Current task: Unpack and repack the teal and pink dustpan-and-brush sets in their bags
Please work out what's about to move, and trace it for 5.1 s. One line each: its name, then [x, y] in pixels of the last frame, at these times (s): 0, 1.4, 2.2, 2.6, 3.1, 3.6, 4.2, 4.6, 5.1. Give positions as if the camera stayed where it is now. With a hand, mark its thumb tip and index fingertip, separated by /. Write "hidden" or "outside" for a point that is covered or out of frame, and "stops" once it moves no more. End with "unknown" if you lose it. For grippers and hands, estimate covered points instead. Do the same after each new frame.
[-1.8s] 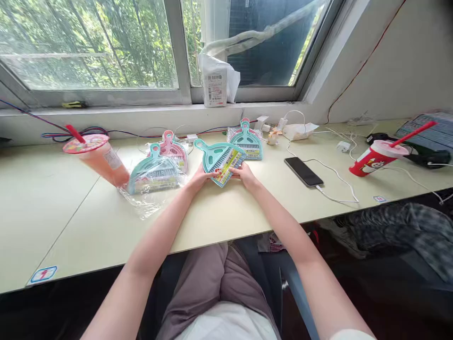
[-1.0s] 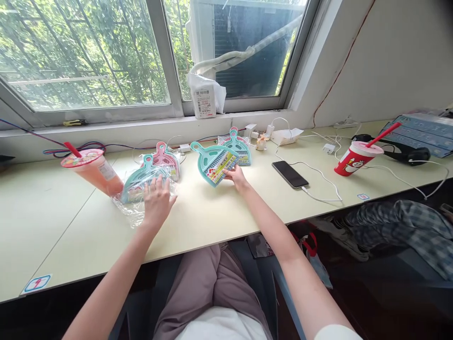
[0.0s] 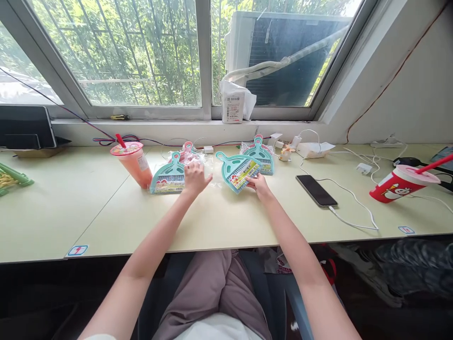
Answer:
teal dustpan-and-brush set with label: [238, 172] [229, 178] [233, 168] [232, 169] [232, 169] [236, 168] stops
clear plastic bag: [191, 166] [204, 156] [217, 151] [229, 161] [231, 164] [236, 165] stops
left hand: [211, 173]/[206, 171] [204, 169]/[207, 167] [206, 164]/[191, 157] [227, 177]/[230, 174] [229, 182]/[228, 176] [234, 187]/[232, 178] [235, 187]/[233, 178] [233, 182]/[232, 175] [228, 176]/[229, 170]
right hand: [245, 178]/[249, 173] [237, 182]/[239, 175] [239, 177]/[243, 174] [237, 178]/[241, 174] [239, 179]/[242, 174] [249, 172]/[246, 174] [251, 168]/[247, 173] [239, 177]/[243, 174] [240, 176]/[245, 172]

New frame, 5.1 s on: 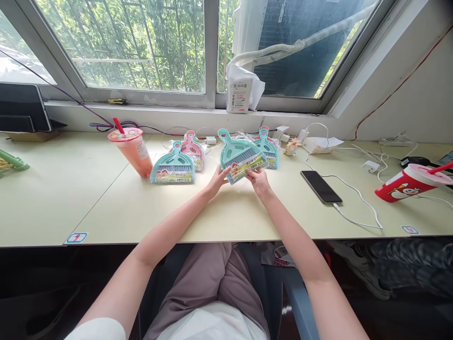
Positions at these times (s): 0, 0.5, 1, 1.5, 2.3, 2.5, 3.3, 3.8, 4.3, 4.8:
teal dustpan-and-brush set with label: [240, 157] [242, 155] [237, 160] [233, 164] [235, 164] [237, 162] [234, 159] [241, 157] [264, 154] [261, 150]
clear plastic bag: [240, 156] [242, 155] [237, 162] [233, 165] [235, 165] [237, 163] [234, 160] [241, 158] [264, 155] [261, 151]
left hand: [232, 168]/[233, 162] [239, 173]/[240, 168] [233, 174]/[231, 168] [222, 173]/[225, 169] [229, 179]/[230, 174] [230, 179]/[231, 170] [228, 169]/[224, 166] [231, 171]/[227, 170] [252, 163]/[249, 165] [250, 156]/[241, 149]
right hand: [245, 168]/[250, 165] [246, 168]/[252, 164] [248, 167]/[246, 168] [251, 170]/[252, 164] [256, 163]/[258, 168] [256, 162]/[257, 166] [251, 166]/[251, 160] [252, 170]/[256, 162] [277, 169]/[279, 165] [273, 162]/[279, 154]

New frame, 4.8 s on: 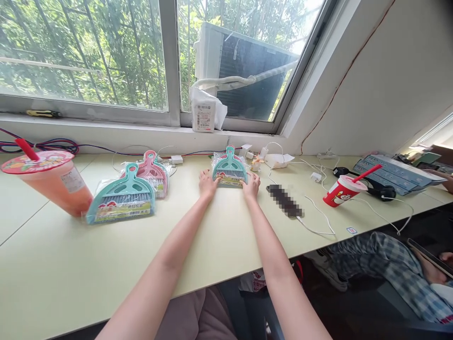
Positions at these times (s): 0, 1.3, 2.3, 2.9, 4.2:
teal dustpan-and-brush set with label: [230, 170] [231, 169] [228, 176] [233, 207] [233, 207]
clear plastic bag: [230, 171] [231, 170] [228, 177] [233, 209] [233, 209]
teal dustpan: [124, 196] [124, 196] [124, 196] [131, 198] [182, 180]
small teal brush: [125, 197] [125, 197] [125, 197] [133, 200] [184, 182]
colorful paper label: [123, 210] [123, 210] [123, 210] [135, 213] [181, 197]
clear plastic bag: [123, 197] [123, 197] [123, 197] [131, 199] [182, 181]
left hand: [219, 177]/[210, 170] [219, 179]/[212, 170] [211, 179]/[202, 171] [118, 215]/[115, 200] [169, 186]/[172, 179]
right hand: [242, 182]/[247, 173] [238, 181]/[247, 172] [240, 182]/[250, 174] [202, 198]/[196, 196] [179, 202]/[180, 203]

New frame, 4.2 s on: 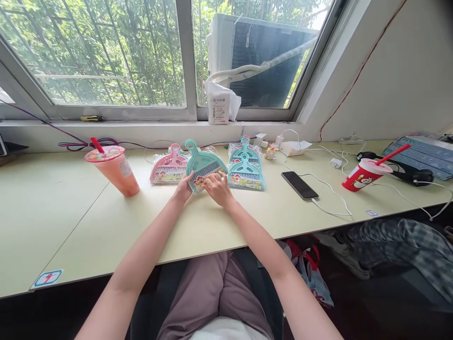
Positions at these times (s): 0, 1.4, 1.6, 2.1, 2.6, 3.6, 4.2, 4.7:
teal dustpan: [205, 166] [202, 170] [204, 168] [217, 163] [220, 161] [181, 162] [210, 170] [209, 173]
small teal brush: [206, 168] [205, 171] [206, 168] [221, 164] [224, 162] [185, 165] [213, 172] [212, 175]
colorful paper label: [204, 180] [210, 178] [212, 176] [228, 168] [230, 167] [211, 199] stops
clear plastic bag: [205, 167] [196, 166] [192, 161] [174, 151] [164, 158] [162, 174] stops
left hand: [194, 172]/[195, 166] [180, 165]/[188, 162] [178, 165]/[183, 159] [163, 165]/[171, 165] [156, 167]/[180, 164] [171, 166]/[172, 162] [209, 182]/[204, 172] [207, 183]/[205, 172]
right hand: [203, 184]/[204, 185] [216, 174]/[220, 170] [217, 172]/[220, 169] [232, 168]/[233, 166] [233, 169]/[236, 168] [215, 187]/[208, 174] [210, 177]/[215, 168] [210, 174]/[213, 175]

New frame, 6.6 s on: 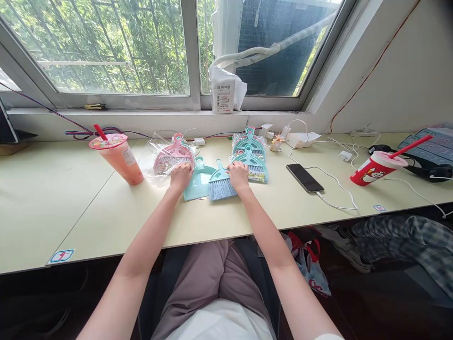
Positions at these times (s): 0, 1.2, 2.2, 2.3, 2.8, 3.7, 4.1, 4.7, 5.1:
teal dustpan: [199, 182] [213, 181] [188, 155] [191, 155] [202, 160] [206, 162] [208, 164] [207, 160] [206, 159]
small teal brush: [221, 183] [213, 184] [191, 156] [193, 157] [204, 162] [207, 165] [209, 168] [210, 161] [208, 159]
colorful paper label: hidden hidden [208, 193] [204, 189] [214, 169] [212, 177] [211, 180] [211, 171] [211, 168]
left hand: [193, 169]/[192, 172] [212, 169]/[213, 171] [185, 158]/[182, 154] [188, 159]/[184, 154] [199, 165]/[196, 161] [204, 164]/[202, 162] [206, 165]/[205, 163] [206, 167]/[202, 156] [206, 167]/[201, 156]
right hand: [228, 170]/[227, 170] [215, 169]/[215, 167] [206, 187]/[199, 181] [203, 184]/[197, 181] [214, 163]/[215, 166] [207, 174]/[212, 176] [210, 176]/[214, 177] [225, 160]/[229, 152] [219, 163]/[224, 158]

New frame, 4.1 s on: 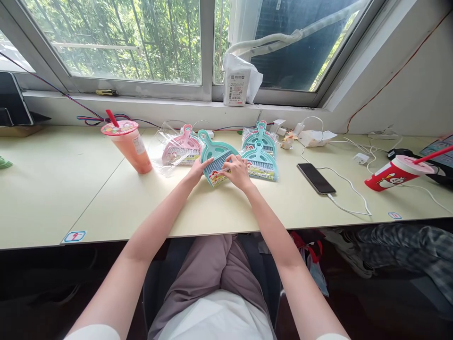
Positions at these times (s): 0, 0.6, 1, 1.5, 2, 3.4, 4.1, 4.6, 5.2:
teal dustpan: [217, 158] [217, 153] [215, 152] [216, 153] [220, 152] [215, 158] [217, 157] [220, 149] [223, 146]
small teal brush: [218, 161] [220, 154] [218, 152] [218, 153] [222, 152] [218, 158] [218, 157] [222, 149] [224, 149]
colorful paper label: [222, 174] [223, 164] [222, 162] [223, 162] [227, 158] [223, 161] [223, 161] [230, 156] [232, 155]
clear plastic bag: [172, 151] [172, 151] [172, 151] [172, 151] [171, 150] [182, 143] [202, 134] [208, 131] [223, 137]
left hand: [215, 158]/[214, 156] [215, 160]/[211, 148] [215, 160]/[210, 148] [216, 162]/[212, 149] [195, 150]/[191, 149] [185, 156]/[189, 143] [197, 157]/[205, 146] [193, 143]/[195, 136] [216, 157]/[224, 158]
right hand: [218, 169]/[222, 171] [235, 154]/[240, 146] [228, 156]/[233, 152] [223, 159]/[226, 158] [227, 159]/[231, 158] [223, 162]/[226, 160] [223, 161]/[227, 159] [227, 156]/[231, 155] [229, 156]/[233, 153]

